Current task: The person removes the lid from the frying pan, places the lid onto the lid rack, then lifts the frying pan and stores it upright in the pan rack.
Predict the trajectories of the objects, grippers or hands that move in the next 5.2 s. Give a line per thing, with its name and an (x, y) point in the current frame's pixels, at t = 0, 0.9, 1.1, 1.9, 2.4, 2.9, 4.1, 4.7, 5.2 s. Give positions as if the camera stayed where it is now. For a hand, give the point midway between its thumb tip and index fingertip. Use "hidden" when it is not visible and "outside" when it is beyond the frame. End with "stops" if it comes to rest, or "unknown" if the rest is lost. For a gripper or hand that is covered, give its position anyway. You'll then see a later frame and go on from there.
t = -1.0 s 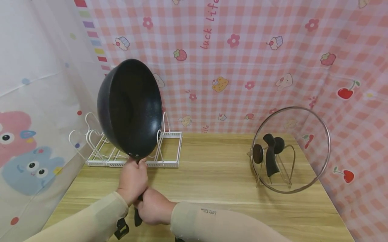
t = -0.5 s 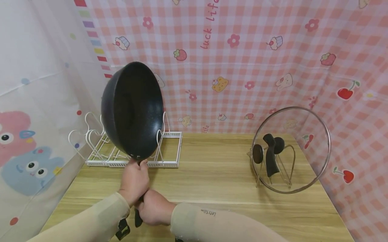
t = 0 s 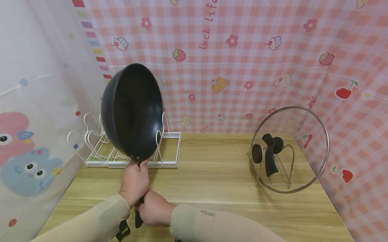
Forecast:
black frying pan: (133, 115) (134, 117) (135, 118) (137, 120) (138, 122) (138, 123) (140, 130) (141, 134) (143, 135)
left hand: (147, 160) (149, 163) (149, 163) (150, 164) (151, 164) (152, 166) (154, 172) (155, 174) (155, 175)

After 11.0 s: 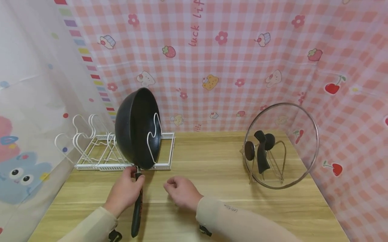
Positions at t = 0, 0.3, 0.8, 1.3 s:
left hand: (142, 170) (141, 169) (150, 167) (171, 162)
right hand: (165, 181) (174, 176) (185, 168) (192, 162)

